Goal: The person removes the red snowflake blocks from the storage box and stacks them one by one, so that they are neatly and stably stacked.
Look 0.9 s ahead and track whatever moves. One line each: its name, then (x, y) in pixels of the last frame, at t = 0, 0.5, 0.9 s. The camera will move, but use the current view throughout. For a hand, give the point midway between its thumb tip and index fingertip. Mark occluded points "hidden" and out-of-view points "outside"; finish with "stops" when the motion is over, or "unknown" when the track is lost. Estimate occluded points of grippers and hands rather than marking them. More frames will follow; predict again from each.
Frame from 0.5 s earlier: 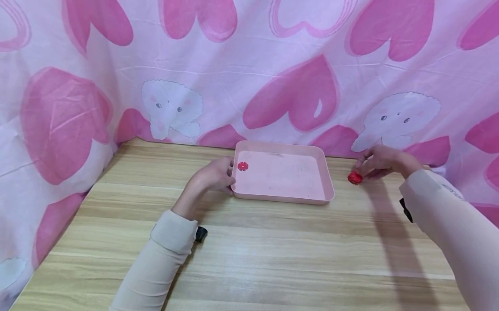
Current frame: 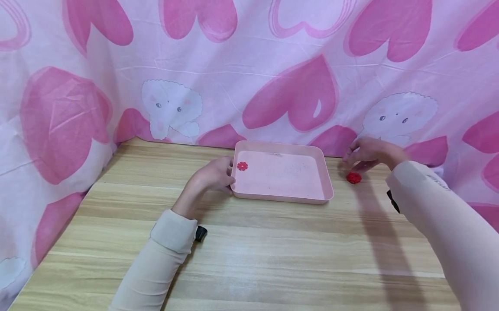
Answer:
right hand: (348, 164) (321, 159) (296, 156)

